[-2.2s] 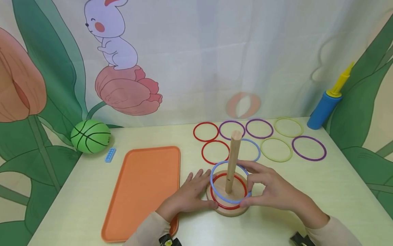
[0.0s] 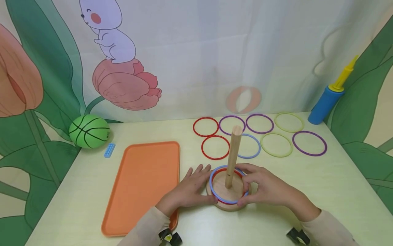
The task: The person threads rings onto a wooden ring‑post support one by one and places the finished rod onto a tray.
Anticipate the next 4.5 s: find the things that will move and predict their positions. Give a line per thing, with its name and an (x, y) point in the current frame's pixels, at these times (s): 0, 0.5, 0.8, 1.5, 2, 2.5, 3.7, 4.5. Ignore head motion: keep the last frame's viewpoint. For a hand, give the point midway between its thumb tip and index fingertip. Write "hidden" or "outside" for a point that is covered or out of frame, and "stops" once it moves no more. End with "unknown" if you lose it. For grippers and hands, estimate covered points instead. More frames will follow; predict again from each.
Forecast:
right hand: (240, 194) (240, 195) (240, 195) (237, 194) (236, 194) (234, 191) (296, 139) (302, 152)

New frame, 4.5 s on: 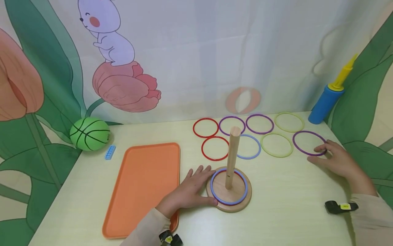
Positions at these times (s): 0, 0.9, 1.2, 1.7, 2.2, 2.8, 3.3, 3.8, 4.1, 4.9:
purple plastic ring: (310, 143) (313, 146) (313, 146) (312, 146) (314, 145) (315, 141) (314, 136) (314, 130) (312, 126) (308, 122)
right hand: (303, 152) (304, 156) (303, 155) (304, 155) (305, 152) (307, 148) (307, 145) (307, 140) (306, 139) (304, 138)

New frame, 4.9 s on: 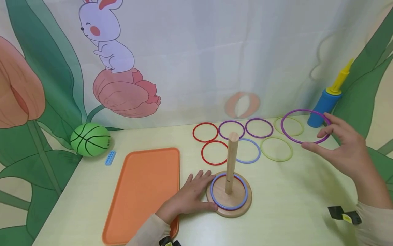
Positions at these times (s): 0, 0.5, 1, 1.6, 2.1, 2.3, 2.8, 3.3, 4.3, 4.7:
purple plastic ring: (306, 127) (306, 127) (304, 127) (301, 130) (297, 134) (295, 136) (284, 135) (266, 135) (240, 142) (233, 147)
right hand: (303, 142) (305, 144) (306, 144) (307, 150) (303, 155) (304, 157) (295, 156) (280, 156) (256, 160) (248, 163)

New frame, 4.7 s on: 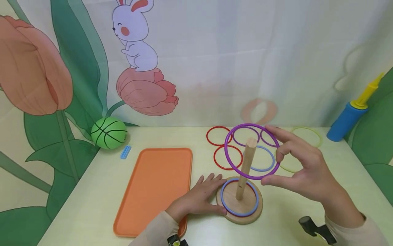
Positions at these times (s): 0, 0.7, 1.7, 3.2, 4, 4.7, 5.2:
purple plastic ring: (252, 152) (248, 161) (247, 176) (242, 188) (240, 191) (240, 196) (240, 197)
right hand: (267, 170) (263, 175) (260, 188) (254, 199) (250, 201) (249, 203) (248, 204)

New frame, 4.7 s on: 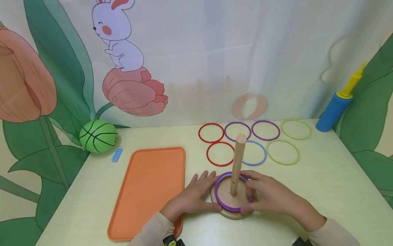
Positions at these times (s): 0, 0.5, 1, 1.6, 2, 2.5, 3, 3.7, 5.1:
right hand: (242, 198) (241, 199) (240, 199) (251, 172) (272, 155) (277, 159) (281, 164) (282, 168) (282, 162)

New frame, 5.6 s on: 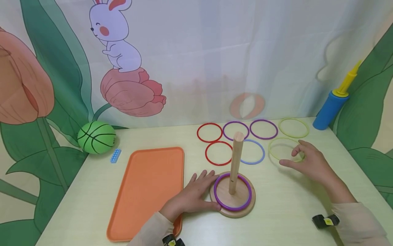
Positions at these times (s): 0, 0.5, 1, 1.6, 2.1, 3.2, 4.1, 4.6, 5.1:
yellow-green plastic ring: (286, 150) (288, 147) (290, 145) (292, 139) (294, 134) (298, 126) (286, 135) (271, 142) (255, 143)
right hand: (281, 156) (280, 150) (283, 147) (286, 142) (290, 139) (295, 137) (287, 148) (275, 157) (260, 157)

